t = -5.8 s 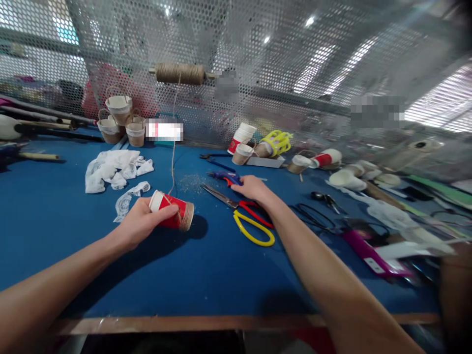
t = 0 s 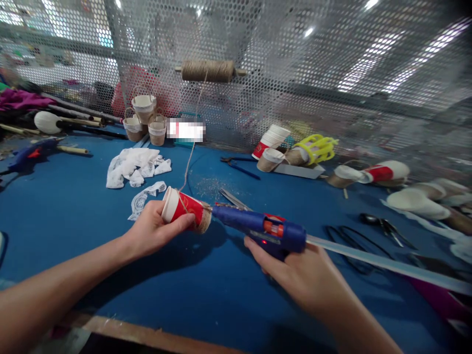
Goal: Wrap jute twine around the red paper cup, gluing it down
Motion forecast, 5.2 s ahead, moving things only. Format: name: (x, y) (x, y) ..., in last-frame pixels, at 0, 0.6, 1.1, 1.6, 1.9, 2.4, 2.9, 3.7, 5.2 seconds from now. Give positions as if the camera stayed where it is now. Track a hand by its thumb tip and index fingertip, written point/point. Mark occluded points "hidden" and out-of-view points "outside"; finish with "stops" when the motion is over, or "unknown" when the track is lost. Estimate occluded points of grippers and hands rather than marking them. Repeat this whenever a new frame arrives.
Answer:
red paper cup: (187, 210) (185, 209) (191, 217) (198, 236) (197, 243) (196, 237) (195, 234) (196, 237) (188, 214)
blue hot glue gun: (265, 231) (263, 179) (263, 185) (263, 197) stops
jute twine strand: (190, 156) (190, 156) (190, 156) (192, 163) (184, 166) (186, 169) (213, 170) (205, 172) (196, 170)
left hand: (193, 216)/(189, 228) (191, 211)/(191, 215) (196, 224)/(184, 237) (201, 248)/(190, 257) (202, 249)/(191, 257) (205, 242)/(194, 249) (205, 234)/(200, 238) (203, 239)/(198, 247) (196, 208)/(201, 209)
right hand: (250, 247)/(240, 248) (257, 185)/(261, 197) (230, 182)/(230, 196) (194, 198)/(192, 201) (184, 229)/(185, 215) (194, 202)/(195, 204) (222, 199)/(221, 200) (217, 200)/(218, 206) (203, 220)/(208, 207)

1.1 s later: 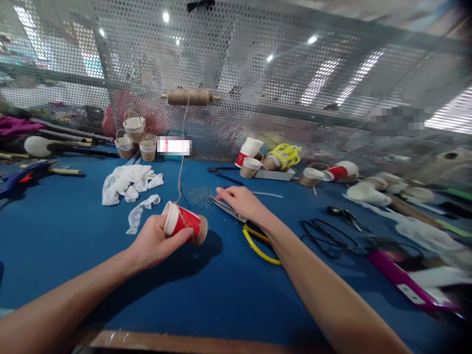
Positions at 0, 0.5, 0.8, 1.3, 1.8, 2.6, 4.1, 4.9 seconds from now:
red paper cup: (185, 223) (193, 239) (193, 247) (192, 240) (191, 238) (191, 240) (182, 221) (183, 221)
blue hot glue gun: (243, 190) (241, 199) stops
jute twine strand: (181, 168) (183, 176) (177, 179) (178, 181) (200, 181) (195, 183) (186, 182) (186, 182)
left hand: (191, 229)/(181, 242) (196, 250)/(188, 260) (197, 251)/(189, 260) (199, 243)/(191, 251) (199, 236)/(195, 241) (197, 241)/(194, 249) (189, 214)/(194, 216) (191, 217)/(198, 214)
right hand: (217, 190)/(218, 202) (187, 205)/(186, 209) (181, 233)/(180, 221) (187, 209)/(189, 211) (210, 204)/(210, 206) (206, 206)/(208, 211) (197, 225)/(200, 213) (198, 225)/(201, 211)

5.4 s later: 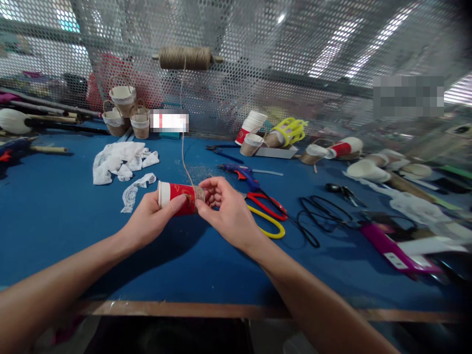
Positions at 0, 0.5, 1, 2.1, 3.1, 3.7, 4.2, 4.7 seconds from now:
red paper cup: (181, 199) (180, 201) (181, 202) (191, 217) (179, 205) (177, 200) stops
blue hot glue gun: (243, 174) (243, 174) (243, 174) (243, 174) (243, 174) (256, 168) (240, 204) (237, 208)
jute twine strand: (183, 157) (183, 158) (183, 153) (188, 162) (174, 152) stops
left hand: (189, 195)/(196, 195) (185, 191)/(190, 194) (183, 183)/(192, 193) (196, 238)/(187, 239) (184, 195)/(181, 207) (182, 189)/(181, 201) (181, 190)/(182, 199) (180, 190)/(182, 197)
right hand: (198, 201)/(201, 188) (195, 206)/(195, 189) (197, 206)/(195, 188) (202, 183)/(183, 199) (246, 170)/(253, 177) (242, 182)/(245, 189) (223, 219)/(229, 224) (227, 219)/(224, 221)

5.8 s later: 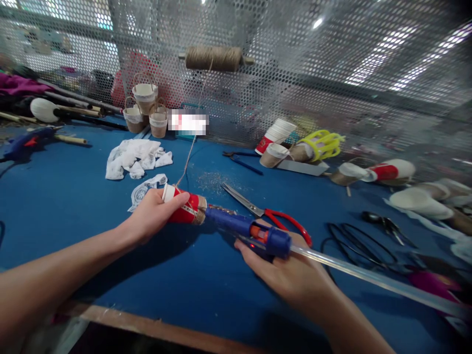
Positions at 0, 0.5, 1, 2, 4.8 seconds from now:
blue hot glue gun: (251, 234) (253, 234) (253, 236) (252, 240) (265, 233)

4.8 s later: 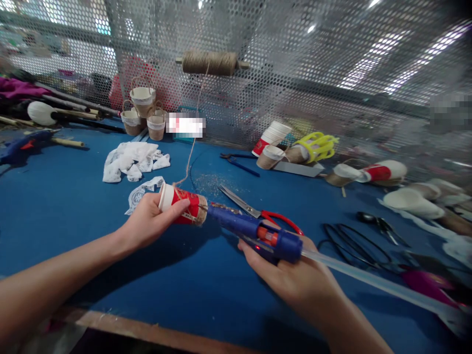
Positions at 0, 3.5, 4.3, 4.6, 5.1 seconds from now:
red paper cup: (184, 206) (188, 210) (187, 210) (193, 220) (196, 233)
blue hot glue gun: (260, 234) (264, 226) (256, 187) (266, 195) (266, 195)
left hand: (189, 203)/(190, 213) (190, 213)/(188, 226) (192, 208)/(186, 221) (197, 221)/(186, 235) (200, 234)/(182, 248)
right hand: (249, 240)/(247, 248) (245, 236)/(241, 243) (255, 180)/(267, 197) (208, 178)/(199, 204) (204, 181)/(200, 191)

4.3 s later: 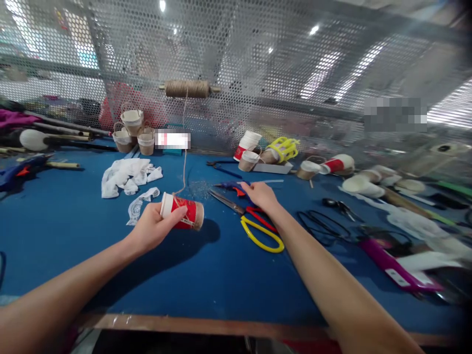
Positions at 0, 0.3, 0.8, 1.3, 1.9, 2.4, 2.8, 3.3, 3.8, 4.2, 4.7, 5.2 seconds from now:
red paper cup: (183, 212) (189, 220) (192, 230) (193, 230) (192, 230) (189, 228) (187, 227) (190, 229) (190, 228) (190, 227) (179, 212) (180, 214)
jute twine strand: (184, 165) (183, 168) (186, 171) (204, 170) (200, 175) (202, 179) (200, 179) (200, 178) (201, 176) (201, 175) (195, 172) (194, 172)
left hand: (187, 210)/(183, 222) (192, 219)/(185, 233) (196, 230)/(182, 245) (196, 233)/(184, 248) (196, 228)/(187, 242) (197, 221)/(191, 233) (193, 215)/(187, 227) (196, 221)/(193, 235) (196, 224)/(193, 237) (197, 227)/(194, 237) (175, 194)/(184, 202) (180, 196)/(187, 207)
right hand: (238, 182)/(249, 195) (197, 184)/(192, 207) (194, 187)/(192, 195) (188, 205)/(190, 226) (196, 208)/(199, 207) (208, 205)/(209, 200) (210, 206)/(210, 202) (208, 203)/(208, 199) (204, 207)/(204, 203) (202, 211)/(201, 208) (196, 218)/(197, 209) (199, 218)/(195, 210)

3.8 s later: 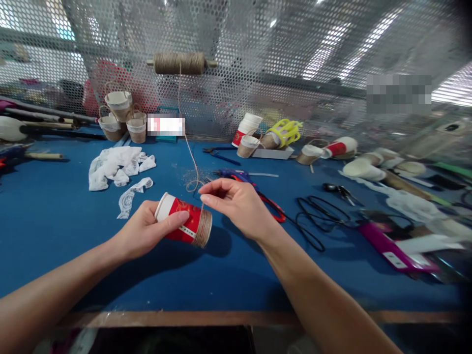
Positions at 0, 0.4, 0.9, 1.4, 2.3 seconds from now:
red paper cup: (184, 220) (184, 219) (172, 203) (174, 205) (175, 206)
left hand: (190, 215)/(188, 230) (191, 219)/(188, 230) (168, 184)/(178, 192) (174, 186)/(181, 197) (178, 188)/(183, 198)
right hand: (199, 197)/(199, 193) (197, 201)/(196, 198) (191, 209)/(192, 199) (194, 209)/(190, 201) (195, 208)/(192, 201)

